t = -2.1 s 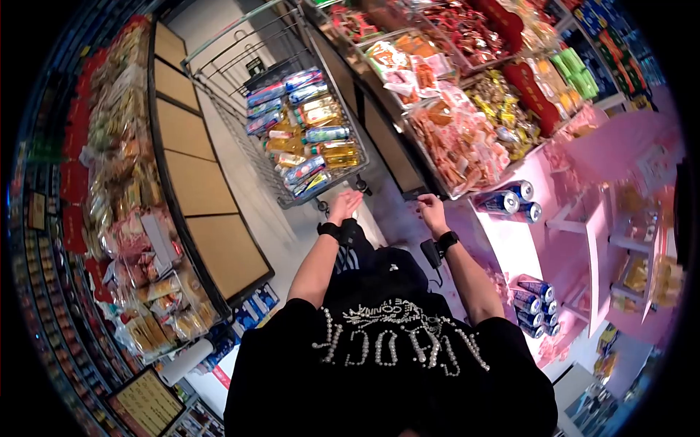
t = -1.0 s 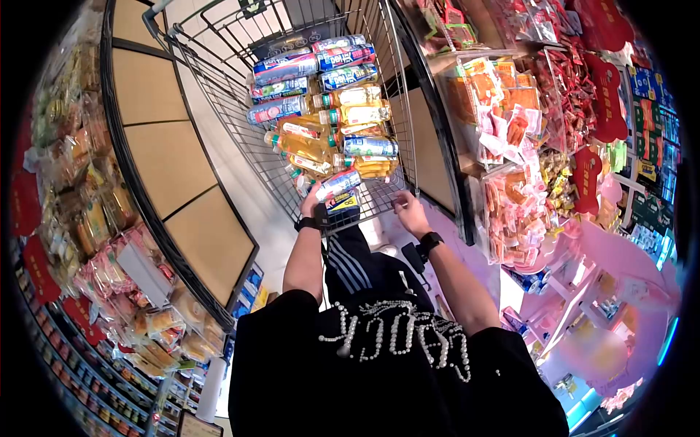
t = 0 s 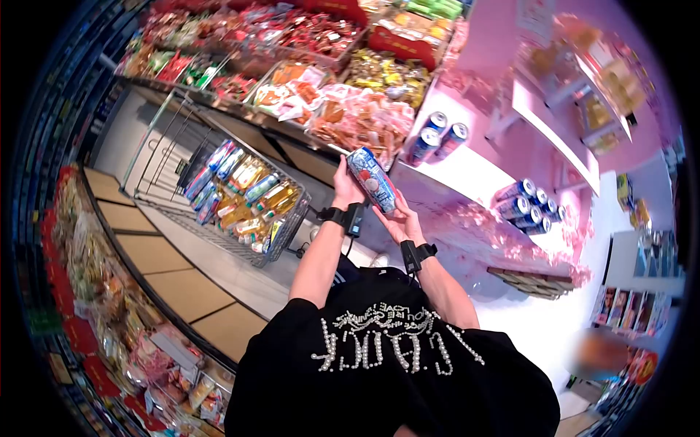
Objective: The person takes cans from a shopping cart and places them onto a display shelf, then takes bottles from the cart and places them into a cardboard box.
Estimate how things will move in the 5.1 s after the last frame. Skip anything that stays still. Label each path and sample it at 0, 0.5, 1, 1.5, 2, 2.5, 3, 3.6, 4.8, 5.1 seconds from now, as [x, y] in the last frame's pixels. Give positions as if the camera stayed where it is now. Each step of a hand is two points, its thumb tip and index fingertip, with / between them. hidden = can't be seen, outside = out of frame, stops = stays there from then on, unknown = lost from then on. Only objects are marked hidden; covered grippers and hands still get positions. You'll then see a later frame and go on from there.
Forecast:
blue and pink drink can: [372, 179] [428, 188] [420, 184] [424, 180] [453, 174] [466, 155] [450, 157] stops
left hand: [340, 152]/[366, 149] [415, 146]/[438, 158] [405, 143]/[428, 158] [410, 142]/[431, 154] [453, 142]/[460, 156] [439, 172]/[441, 158] [437, 180]/[431, 163] [431, 184]/[428, 167] [253, 235]/[259, 233] [221, 218]/[227, 216]
right hand: [399, 197]/[394, 185] [444, 210]/[427, 206] [433, 205]/[419, 201] [439, 201]/[422, 197] [448, 183]/[447, 177] [455, 164]/[467, 148] [439, 165]/[455, 149] [435, 165]/[450, 149] [288, 192]/[288, 191] [272, 189]/[272, 190]

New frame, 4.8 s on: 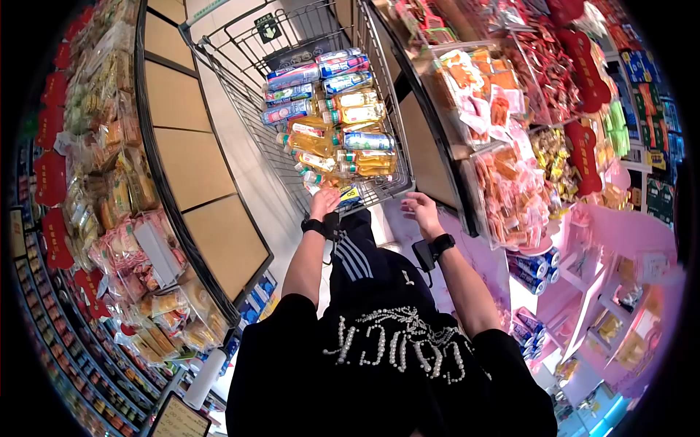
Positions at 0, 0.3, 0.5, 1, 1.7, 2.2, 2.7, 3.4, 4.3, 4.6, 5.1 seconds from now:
blue and pink drink can: [287, 111] [287, 111] [287, 111] [288, 113] [434, 218] [508, 317] [514, 329] [514, 334] [547, 296] [545, 288] [544, 289]
left hand: [324, 185]/[330, 184] [299, 141]/[305, 140] [287, 114]/[291, 120] [284, 105]/[293, 111] [431, 207]/[427, 202] [518, 296]/[522, 297] [536, 300]/[533, 309] [538, 305]/[534, 315] [522, 296]/[532, 280] [520, 288]/[528, 271] [501, 282]/[502, 280]
right hand: [410, 199]/[407, 193] [390, 171]/[387, 168] [378, 161]/[375, 159] [400, 181]/[398, 180] [464, 232]/[464, 217] [506, 325]/[502, 311] [507, 333]/[500, 323] [510, 335]/[504, 326] [535, 296]/[549, 291] [537, 287]/[549, 285] [511, 298]/[513, 295]

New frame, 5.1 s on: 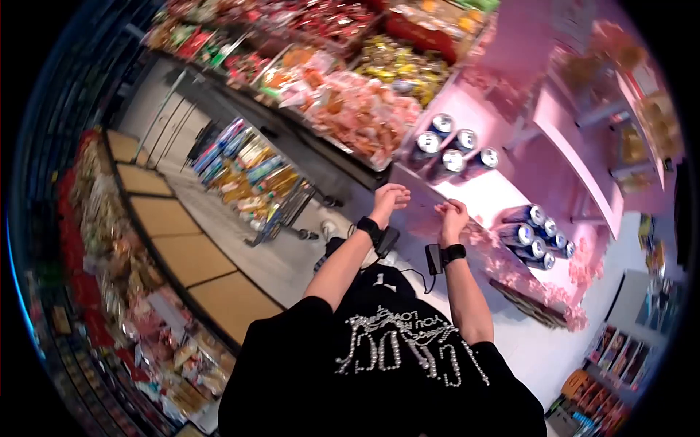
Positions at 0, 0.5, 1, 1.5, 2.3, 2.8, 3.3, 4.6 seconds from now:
blue and pink drink can: [202, 158] [202, 158] [203, 158] [203, 156] [258, 157] [391, 204] [427, 212] [475, 186]
left hand: [400, 189]/[404, 186] [236, 184]/[242, 182] [193, 161]/[199, 165] [190, 155]/[199, 164] [248, 157]/[242, 152] [373, 170]/[396, 170] [419, 173]/[441, 196] [462, 195]/[463, 179]
right hand: [449, 202]/[449, 197] [304, 170]/[302, 169] [263, 155]/[264, 157] [266, 155]/[270, 153] [295, 154]/[298, 157] [401, 227]/[405, 214] [442, 242]/[432, 233] [465, 193]/[485, 181]

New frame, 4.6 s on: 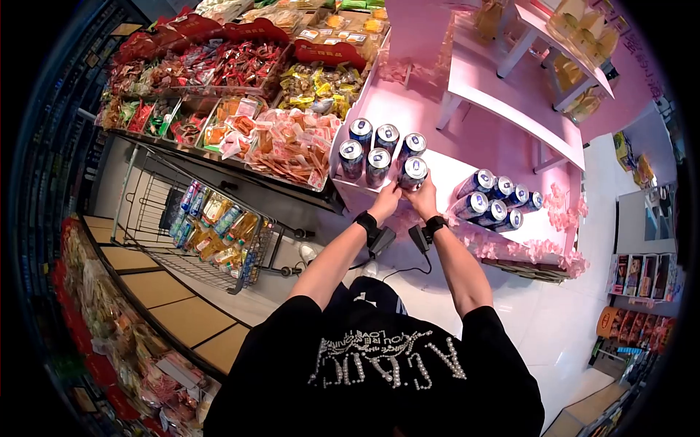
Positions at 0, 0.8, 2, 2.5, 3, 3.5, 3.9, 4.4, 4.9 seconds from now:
blue and pink drink can: [193, 195] [193, 195] [193, 195] [193, 195] [185, 198] [224, 215] [308, 195] [340, 182] [349, 174]
left hand: [400, 188]/[398, 172] [384, 196]/[387, 186] [183, 213]/[187, 212] [183, 199]/[189, 207] [182, 196]/[186, 205] [214, 224]/[208, 227] [287, 177]/[287, 167] [307, 147]/[342, 148] [328, 131]/[357, 140]
right hand: [401, 184]/[417, 166] [412, 190]/[422, 183] [227, 218]/[230, 217] [242, 218]/[245, 220] [241, 206]/[243, 206] [251, 196]/[254, 194] [332, 188]/[319, 194] [364, 183]/[345, 181] [363, 176]/[350, 174]

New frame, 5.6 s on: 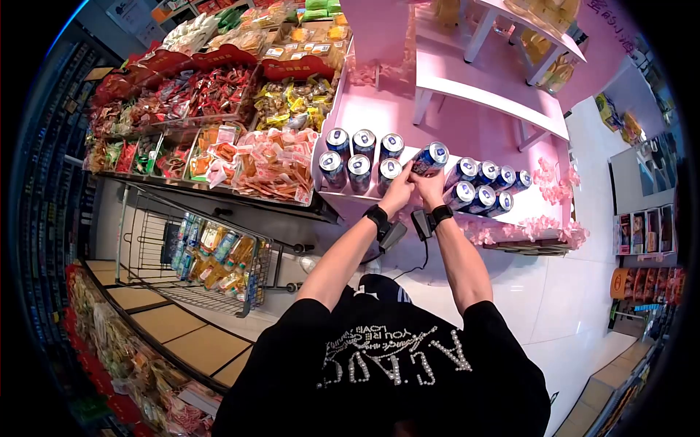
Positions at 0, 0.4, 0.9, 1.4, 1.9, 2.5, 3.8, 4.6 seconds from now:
blue and pink drink can: [430, 160] [415, 155] stops
blue and yellow lemon drink can: [247, 284] [247, 284] [247, 284] [247, 284] [247, 284] [247, 284] [224, 266] [284, 268]
left hand: [412, 182]/[410, 157] [405, 197]/[404, 171] [404, 197]/[410, 180] [322, 224]/[326, 218] [229, 282]/[232, 277] [199, 270]/[203, 267] [215, 272]/[221, 263] [248, 256]/[267, 245]
right hand: [410, 169]/[428, 157] [405, 167]/[417, 151] [411, 171]/[423, 153] [350, 214]/[345, 214] [261, 244]/[257, 243] [239, 246]/[239, 245] [226, 272]/[227, 254] [312, 264]/[302, 263]

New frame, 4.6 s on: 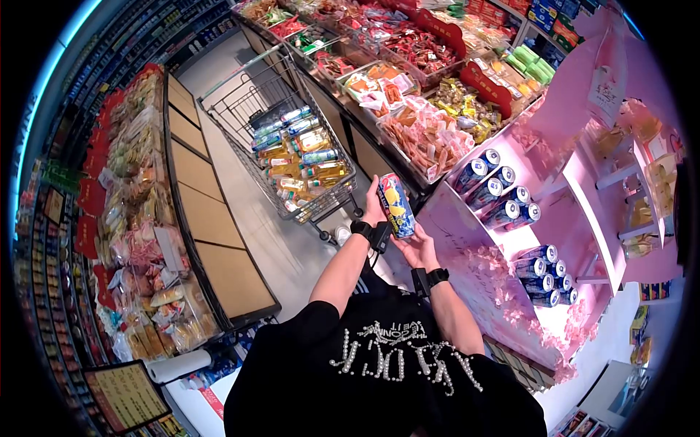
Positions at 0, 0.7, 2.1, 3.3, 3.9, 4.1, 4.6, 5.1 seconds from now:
blue and yellow lemon drink can: [396, 205] [385, 201] [524, 248] stops
wire shopping cart: [282, 144] [282, 144] [282, 144] [282, 144] [287, 153] [289, 151] [291, 158] [301, 178]
left hand: [376, 172]/[398, 178] [362, 167]/[386, 175] [520, 259]/[528, 238] [317, 227]/[319, 225] [314, 207]/[310, 199] [317, 205]/[313, 197] [322, 218]/[318, 211] [347, 255]/[340, 247]
right hand: [418, 221]/[407, 215] [407, 217]/[396, 211] [510, 263]/[520, 258] [396, 233]/[392, 230] [373, 212]/[370, 210] [381, 218]/[378, 216] [410, 233]/[407, 230] [443, 256]/[439, 253]

